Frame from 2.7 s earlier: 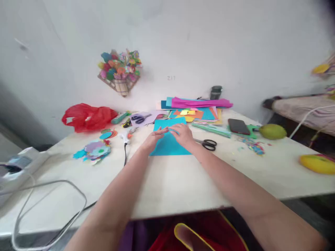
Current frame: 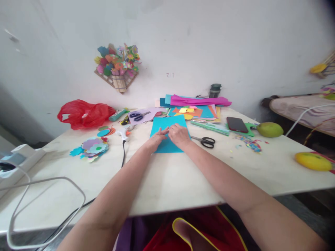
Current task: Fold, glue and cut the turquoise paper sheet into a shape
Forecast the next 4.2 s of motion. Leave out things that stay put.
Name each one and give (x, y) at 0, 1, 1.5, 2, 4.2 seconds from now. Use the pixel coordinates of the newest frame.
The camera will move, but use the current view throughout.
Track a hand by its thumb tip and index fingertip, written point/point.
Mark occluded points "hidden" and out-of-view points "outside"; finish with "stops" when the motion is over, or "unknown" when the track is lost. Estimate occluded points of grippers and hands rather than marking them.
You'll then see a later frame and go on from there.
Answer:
left hand: (168, 139)/(174, 130) (158, 126)/(160, 129) unknown
right hand: (170, 131)/(169, 133) (171, 133)/(176, 141) (185, 130)/(187, 125) (184, 128)/(182, 121) unknown

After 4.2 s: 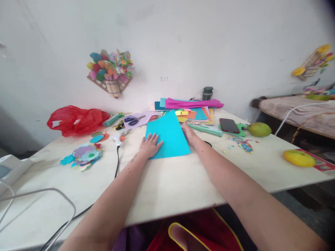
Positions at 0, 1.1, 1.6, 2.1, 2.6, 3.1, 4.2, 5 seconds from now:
turquoise paper sheet: (167, 135) (165, 134) (163, 122) (161, 113) (155, 108) (166, 116) (166, 135) (163, 129)
left hand: (163, 142)/(159, 136) (166, 143)/(164, 136) (156, 130)/(155, 129) (150, 121)/(150, 115) (143, 106)/(141, 99) (155, 118)/(157, 109) (168, 143)/(168, 136) (170, 144)/(168, 139)

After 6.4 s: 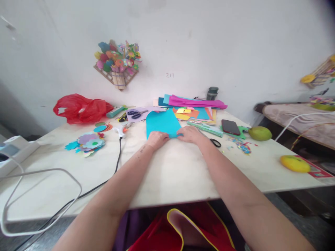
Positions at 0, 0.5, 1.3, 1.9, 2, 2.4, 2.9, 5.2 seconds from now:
left hand: (169, 138)/(169, 138) (169, 138)/(168, 138) (168, 137)/(166, 139) (168, 137)/(165, 139) (168, 137)/(165, 138) (167, 138)/(164, 139) (171, 141)/(175, 140) (181, 145)/(180, 138)

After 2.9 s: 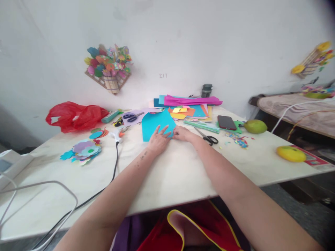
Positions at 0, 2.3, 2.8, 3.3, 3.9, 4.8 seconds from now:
left hand: (168, 141)/(172, 141) (179, 145)/(177, 138) (179, 145)/(178, 138) (179, 145)/(178, 138) (179, 145)/(177, 138) (159, 141)/(158, 141)

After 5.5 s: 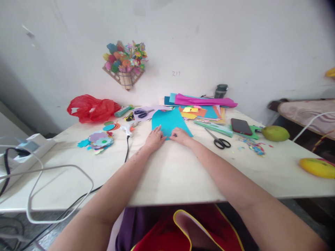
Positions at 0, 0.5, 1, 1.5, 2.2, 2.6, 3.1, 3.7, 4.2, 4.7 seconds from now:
left hand: (166, 138)/(163, 139) (163, 138)/(159, 138) (159, 139)/(157, 139) (154, 141)/(152, 141) (153, 141)/(149, 141) (161, 137)/(157, 129) (155, 145)/(153, 137) (155, 131)/(151, 123) (158, 138)/(154, 129) (155, 139)/(153, 131)
right hand: (169, 138)/(172, 138) (169, 138)/(169, 130) (159, 138)/(157, 133) (159, 138)/(156, 134) (158, 139)/(157, 132) stops

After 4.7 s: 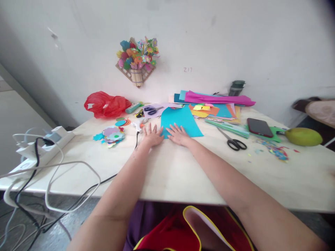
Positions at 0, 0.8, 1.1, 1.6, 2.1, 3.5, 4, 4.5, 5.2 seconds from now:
right hand: (167, 135)/(166, 128) (170, 135)/(169, 128) (178, 135)/(178, 127) (175, 135)/(175, 128) (174, 135)/(175, 128) (194, 139)/(192, 128) (195, 138)/(194, 127) (196, 136)/(191, 133) (195, 134)/(193, 135)

